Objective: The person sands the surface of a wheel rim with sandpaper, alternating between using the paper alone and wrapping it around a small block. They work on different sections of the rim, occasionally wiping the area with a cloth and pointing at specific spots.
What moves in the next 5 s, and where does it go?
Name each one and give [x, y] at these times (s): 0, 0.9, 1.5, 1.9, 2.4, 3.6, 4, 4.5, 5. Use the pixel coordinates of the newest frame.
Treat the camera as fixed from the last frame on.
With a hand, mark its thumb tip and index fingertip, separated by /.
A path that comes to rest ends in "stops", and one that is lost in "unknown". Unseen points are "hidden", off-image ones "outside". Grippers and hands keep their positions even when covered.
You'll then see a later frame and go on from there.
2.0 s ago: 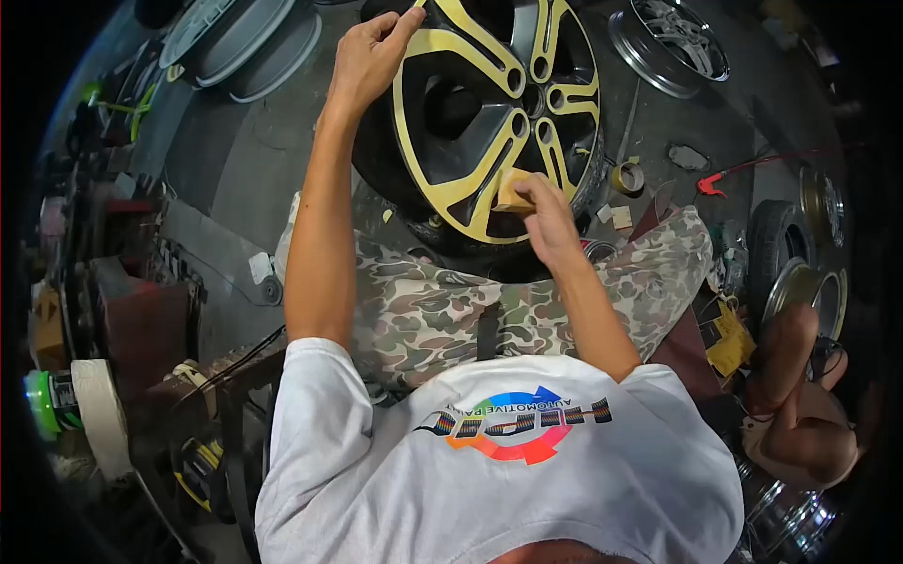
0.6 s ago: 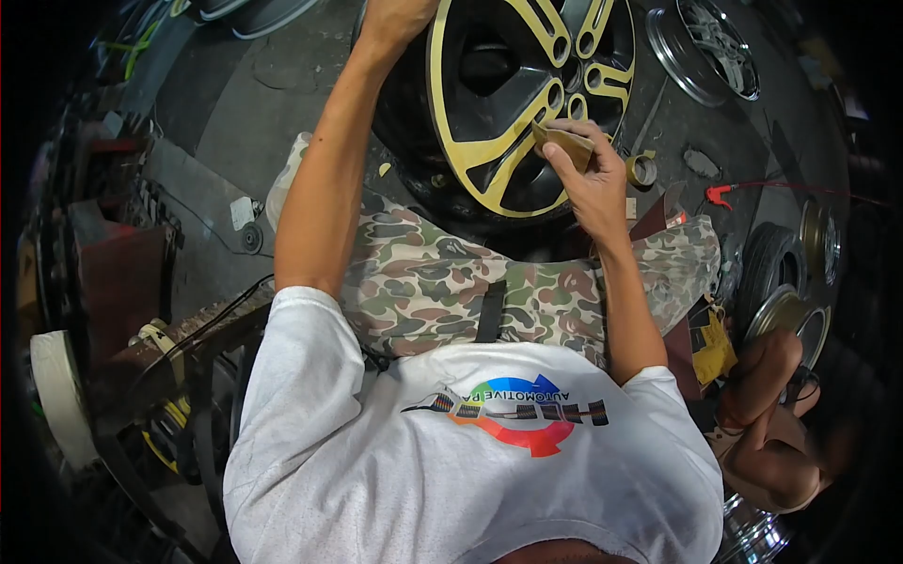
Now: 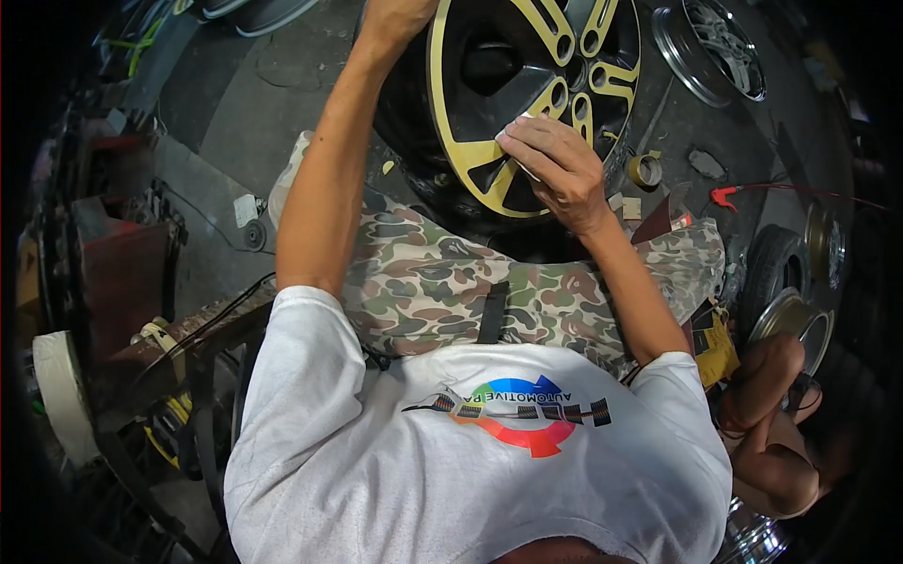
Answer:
folded tan sandpaper: [519, 142] [518, 126] [531, 110] [555, 88] [564, 83] [588, 102] [585, 94] [566, 99] [559, 100]
right hand: [523, 154]/[507, 138] [530, 145]/[514, 127] [537, 129]/[526, 114] [561, 101]/[555, 88] [567, 93]/[560, 77] [573, 101]/[581, 100] [574, 91]/[576, 83] [566, 102]/[562, 80] [557, 106]/[550, 87]

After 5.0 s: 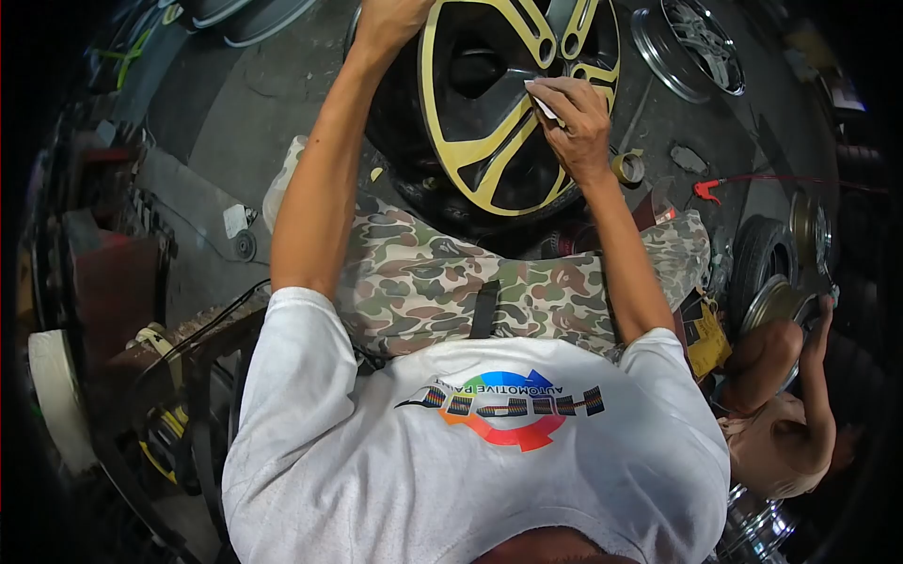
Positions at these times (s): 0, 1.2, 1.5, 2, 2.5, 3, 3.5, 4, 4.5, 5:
folded tan sandpaper: [542, 100] [504, 139] [505, 140] [527, 103] [517, 110] [517, 110] [533, 92] [504, 123] [529, 97] [510, 119]
right hand: [540, 107]/[533, 88] [512, 148]/[500, 130] [512, 154]/[498, 136] [531, 127]/[519, 110] [526, 132]/[515, 116] [529, 132]/[517, 115] [539, 117]/[531, 99] [513, 145]/[499, 132] [534, 118]/[525, 98] [520, 137]/[508, 124]

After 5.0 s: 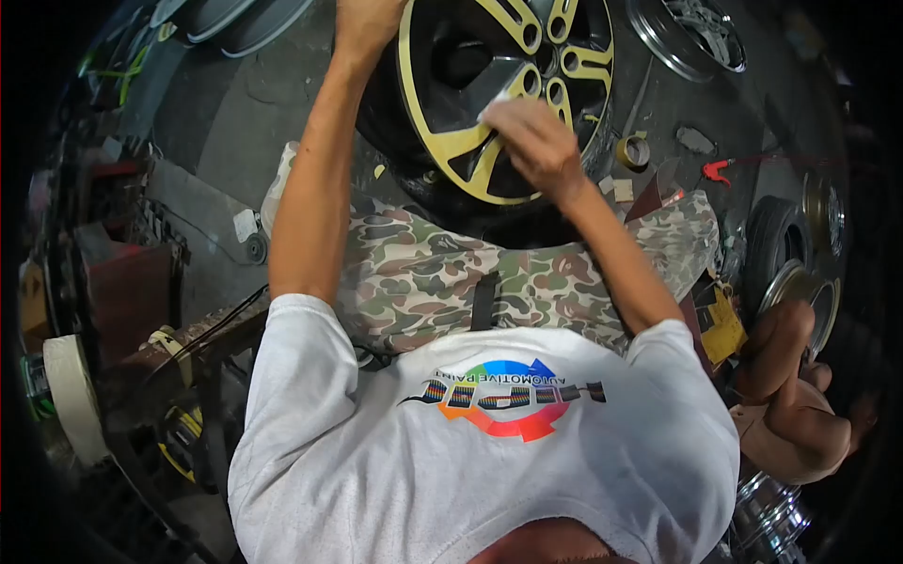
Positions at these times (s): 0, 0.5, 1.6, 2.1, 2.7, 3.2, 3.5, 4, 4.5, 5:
folded tan sandpaper: [495, 109] [516, 80] [524, 72] [494, 109] [638, 92] [666, 98] [675, 94] [675, 115] [675, 87] [606, 112]
left hand: outside outside outside outside [527, 162]/[513, 109] [605, 127]/[597, 112] [640, 204]/[627, 199] [653, 188]/[660, 190] [624, 238]/[599, 233] [587, 88]/[579, 91]
right hand: [508, 126]/[493, 113] [529, 99]/[515, 84] [535, 88]/[524, 72] [504, 126]/[492, 111] [634, 92]/[630, 80] [658, 91]/[658, 81] [676, 86]/[677, 86] [676, 95]/[661, 90] [673, 88]/[648, 75] [569, 106]/[575, 104]

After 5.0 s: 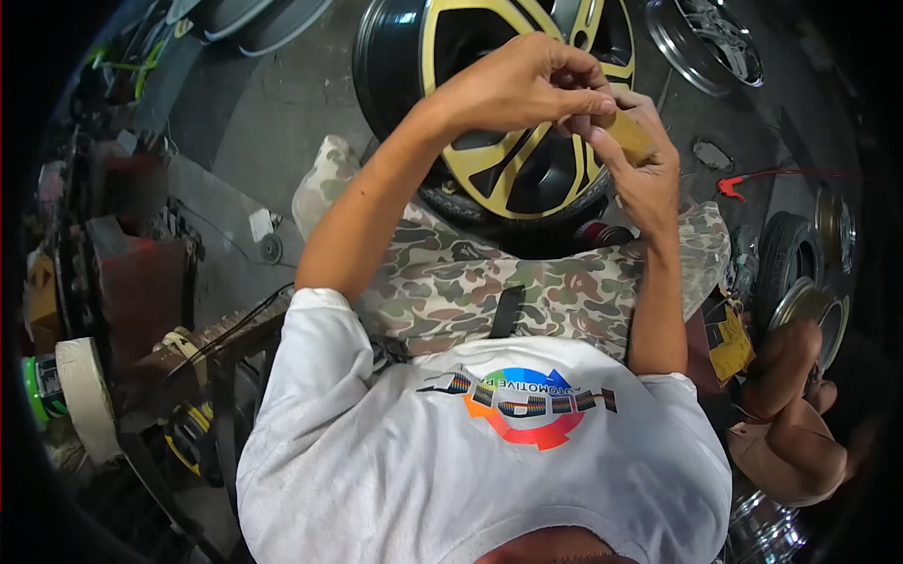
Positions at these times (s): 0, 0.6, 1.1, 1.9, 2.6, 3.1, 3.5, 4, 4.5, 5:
black and yellow wheel rim: [497, 96] [524, 98] [527, 92] stops
folded tan sandpaper: [628, 135] [509, 168] [482, 169] [495, 170] [487, 168] [499, 171] [484, 176] [499, 176] [473, 177] [505, 170]
left hand: [611, 112]/[602, 113] outside outside outside stops
right hand: [592, 128]/[598, 125] [496, 173]/[506, 163] [470, 166]/[467, 152] [482, 162]/[480, 148] [469, 163]/[464, 149] [485, 166]/[479, 147] [472, 172]/[469, 154] [490, 174]/[481, 146] [461, 178]/[459, 154] [494, 168]/[489, 149]

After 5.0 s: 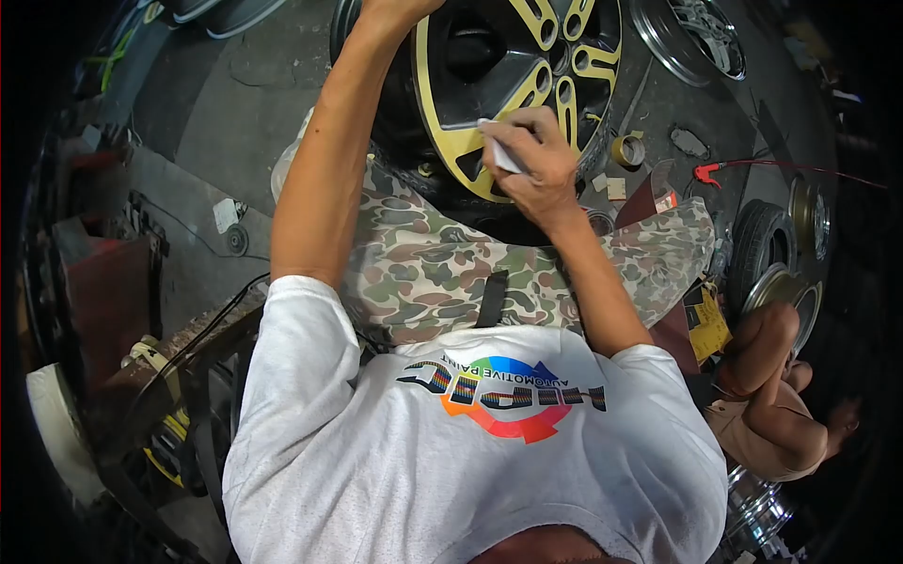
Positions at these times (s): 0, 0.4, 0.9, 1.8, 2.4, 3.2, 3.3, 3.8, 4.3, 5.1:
black and yellow wheel rim: [505, 70] [504, 69] [505, 67] [504, 70] [503, 72] [506, 70] [507, 68] [498, 67] [501, 62] [528, 45]
folded tan sandpaper: [501, 151] [489, 149] [494, 149] [521, 133] [506, 138] [506, 143] [527, 125] [528, 165] [552, 159] [634, 149]
left hand: outside outside outside outside outside outside outside outside outside [602, 189]/[610, 148]
right hand: [489, 148]/[486, 128] [478, 154]/[477, 127] [481, 145]/[482, 127] [500, 120]/[506, 125] [487, 120]/[497, 136] [485, 123]/[496, 138] [504, 110]/[514, 127] [511, 154]/[517, 152] [537, 146]/[536, 153] [635, 140]/[623, 144]

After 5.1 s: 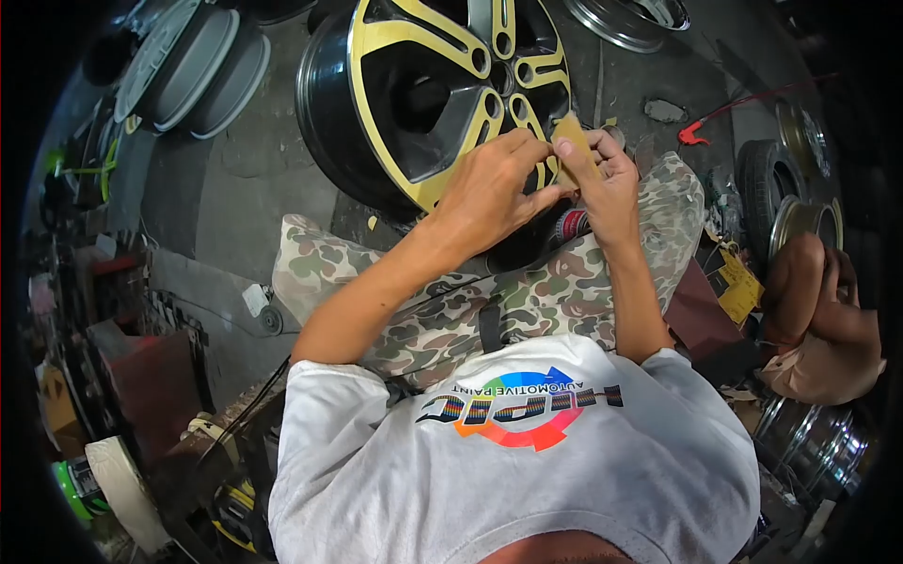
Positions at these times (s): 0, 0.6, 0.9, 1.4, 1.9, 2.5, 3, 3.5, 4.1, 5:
black and yellow wheel rim: [443, 92] [443, 92] [443, 92] [448, 103] [442, 108] [443, 112] stops
folded tan sandpaper: [570, 147] [573, 152] [553, 156] [509, 153] [493, 146] [493, 148] [486, 157] [469, 203] stops
left hand: [556, 195]/[549, 154] [573, 187]/[553, 160] [506, 85]/[488, 83] [366, 4]/outside [362, 24]/[364, 9] [357, 24]/[360, 10] [350, 23]/[350, 10] [356, 22]/[357, 9] stops
right hand: [566, 138]/[561, 145] [569, 153]/[560, 149] [549, 158]/[541, 154] [493, 166]/[493, 141] [479, 161]/[477, 141] [478, 159]/[475, 141] [468, 174]/[466, 154] [464, 214]/[447, 194] [463, 223]/[448, 200] [464, 217]/[454, 196]

